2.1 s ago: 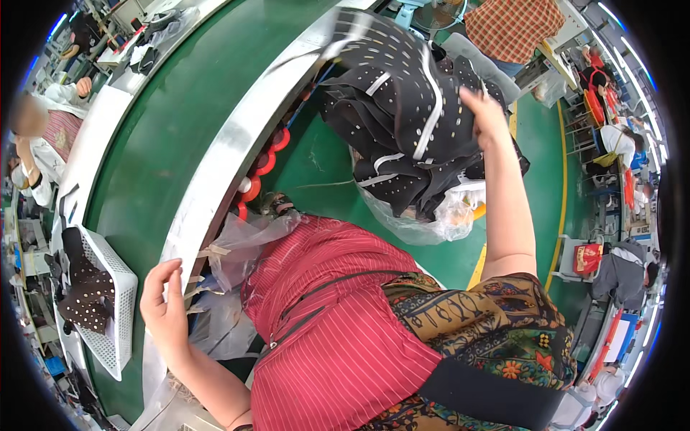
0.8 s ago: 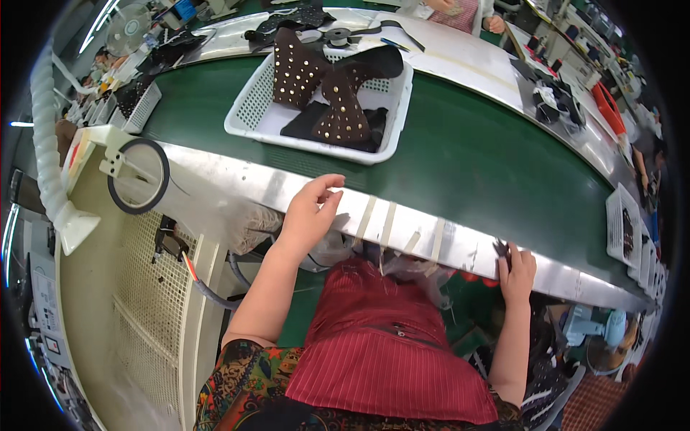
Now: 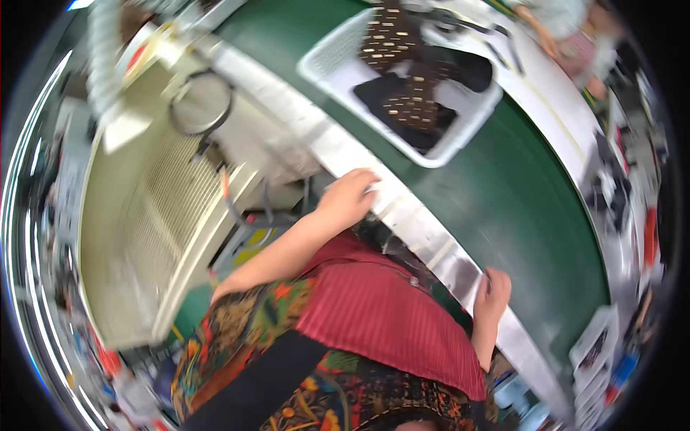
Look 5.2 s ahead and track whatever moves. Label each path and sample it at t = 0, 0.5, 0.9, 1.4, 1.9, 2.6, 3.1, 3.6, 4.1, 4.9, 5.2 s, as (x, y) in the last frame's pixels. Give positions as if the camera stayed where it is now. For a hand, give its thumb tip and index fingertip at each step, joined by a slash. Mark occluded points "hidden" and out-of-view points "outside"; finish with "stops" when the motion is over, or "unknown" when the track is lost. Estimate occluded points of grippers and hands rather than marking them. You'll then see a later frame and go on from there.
white plastic basket: (593, 343) (593, 343) (593, 343) (601, 338) (589, 299) (525, 198) stops
brown studded shoe upper: (594, 349) (594, 349) (594, 349) (594, 349) (594, 349) (594, 349) (537, 222) (417, 255) (246, 276) (142, 234) (124, 231)
left hand: (373, 194)/(374, 179) (385, 221)/(401, 202) (406, 265)/(444, 241) (415, 254)/(435, 238) (411, 265)/(447, 244) (355, 230)/(371, 216) (323, 232)/(333, 220) (348, 232)/(350, 144) (230, 284)/(235, 258) (154, 249)/(147, 240) (116, 254)/(114, 246)
right hand: (485, 278)/(488, 270) (479, 267)/(490, 258) (565, 338)/(574, 345) (574, 355)/(582, 354) (534, 300)/(551, 286) (477, 208)/(495, 195) (501, 203)/(502, 195) (532, 318)/(541, 286) (254, 282)/(238, 251) (127, 217)/(123, 214) (120, 194)/(115, 187)

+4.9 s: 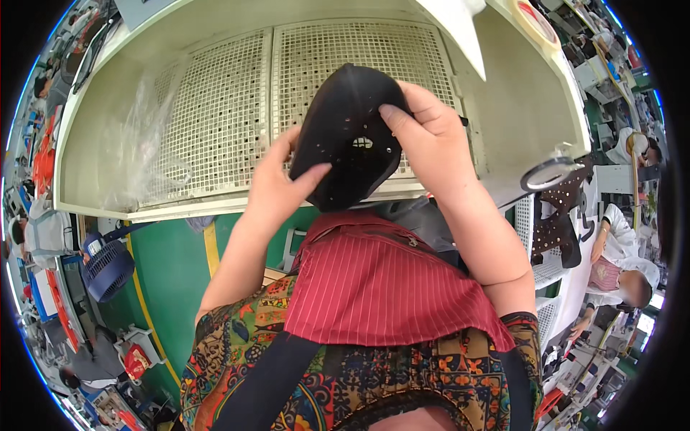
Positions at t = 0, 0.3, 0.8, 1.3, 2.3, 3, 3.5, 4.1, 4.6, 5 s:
brown studded shoe upper: (348, 135) (320, 95) (322, 119) (328, 111) (326, 107) (330, 106) (330, 105) (336, 111) (327, 126) (309, 138)
black spray gun with hose: (436, 121) (436, 121) (436, 121) (436, 121) (430, 120) (409, 88) (417, 90) (428, 119) (421, 141) (376, 144)
left hand: (323, 158)/(316, 133) (246, 100)/(250, 84) (303, 82)/(302, 75) (291, 84)/(297, 69) (302, 70)/(307, 78) (304, 70)/(313, 80) (306, 72)/(314, 81) (321, 79)/(326, 84) (295, 114)/(298, 110) (273, 128)/(283, 117)
right hand: (386, 109)/(371, 89) (382, 59)/(377, 38) (364, 123)/(361, 97) (373, 80)/(372, 83) (435, 133)/(426, 139) (400, 110)/(406, 99) (411, 116)/(421, 105) (424, 143)/(431, 126) (415, 172)/(418, 160) (385, 180)/(381, 155)

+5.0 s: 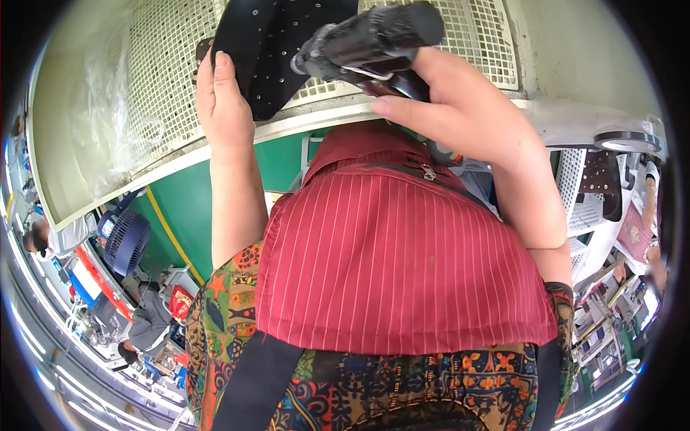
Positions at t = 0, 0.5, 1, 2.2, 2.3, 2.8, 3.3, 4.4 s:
brown studded shoe upper: (275, 52) (273, 52) (300, 31) (309, 17) (308, 15) (285, 57) (253, 42) outside
black spray gun with hose: (369, 48) (352, 43) (402, 40) (479, 30) (487, 35) (477, 19) (477, 19) (486, 27)
left hand: (217, 56)/(233, 35) (228, 55)/(238, 40) (246, 32)/(256, 23) outside outside (259, 27)/(251, 7) (271, 115)/(267, 105) outside
right hand: (387, 106)/(382, 63) (373, 88)/(378, 61) (405, 88)/(404, 62) (477, 52)/(474, 49) (483, 56)/(481, 60) (293, 21)/(282, 7) outside (495, 64)/(504, 62)

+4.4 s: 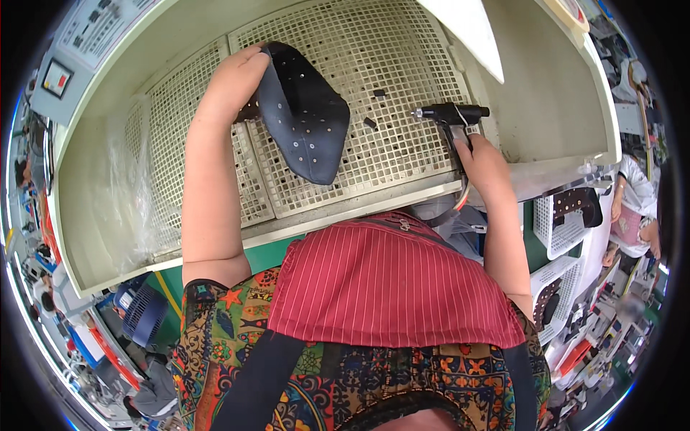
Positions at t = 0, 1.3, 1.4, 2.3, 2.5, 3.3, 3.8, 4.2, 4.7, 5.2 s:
brown studded shoe upper: (302, 113) (299, 110) (300, 110) (312, 126) (314, 128) (315, 131) (275, 144) (352, 185) (493, 255) (572, 260)
black spray gun with hose: (452, 116) (354, 78) (351, 79) (377, 95) (398, 105) (421, 114) (436, 113) (448, 121) stops
left hand: (263, 57)/(272, 53) (268, 50)/(275, 56) (269, 50)/(277, 54) (281, 84)/(283, 86) (282, 95)/(281, 98) (285, 103)/(282, 104) (228, 114)/(228, 107) (264, 154)/(265, 131) (556, 304)/(568, 301) (540, 282)/(564, 268)
right hand: (462, 143)/(470, 137) (364, 108)/(367, 79) (364, 109)/(368, 80) (386, 124)/(387, 92) (405, 136)/(410, 110) (420, 149)/(424, 125) (435, 136)/(440, 126) (462, 217)/(466, 192) (555, 306)/(560, 303) (586, 304)/(584, 298)

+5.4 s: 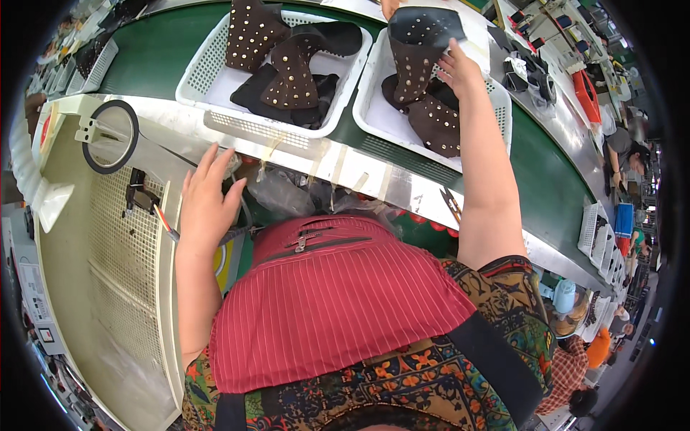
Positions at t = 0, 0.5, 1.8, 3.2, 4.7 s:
brown studded shoe upper: (420, 48) outside stops
brown studded shoe upper: (433, 121) (437, 112) (85, 322) (100, 282) (107, 282)
black spray gun with hose: (138, 192) (138, 192) (138, 192) (138, 192) (86, 234)
left hand: (238, 183)/(228, 150) (243, 218)/(238, 197) (116, 344)/(109, 333) (97, 283)/(103, 283) (102, 281)/(111, 279)
right hand: (453, 44)/(446, 52) (401, 125)/(407, 124) (152, 288)/(130, 241) (108, 221)/(100, 203) (94, 249)/(92, 230)

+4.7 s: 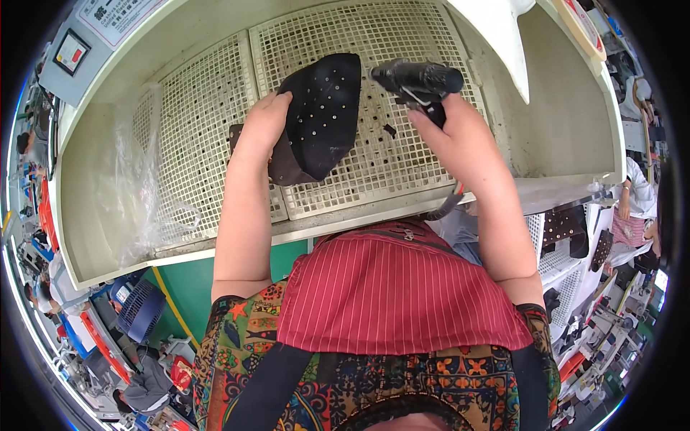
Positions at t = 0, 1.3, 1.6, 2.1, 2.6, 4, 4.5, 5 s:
brown studded shoe upper: (318, 119) (319, 128) (311, 135) (293, 173) (298, 178) (314, 150) (333, 174) (316, 136)
black spray gun with hose: (418, 83) (430, 125) (425, 158) (363, 196) (357, 188) (435, 126) (464, 126) (464, 126)
left hand: (290, 92)/(291, 100) (288, 113)/(296, 112) (278, 125)/(284, 123) (257, 209)/(256, 186) (270, 201)/(267, 175) (283, 141)/(279, 130) (311, 135)/(312, 124) (252, 215)/(263, 203)
right hand: (411, 116)/(423, 93) (430, 156)/(437, 129) (428, 187)/(431, 155) (377, 222)/(365, 188) (374, 214)/(368, 183) (438, 149)/(441, 145) (342, 131)/(337, 106) (318, 84)/(316, 87)

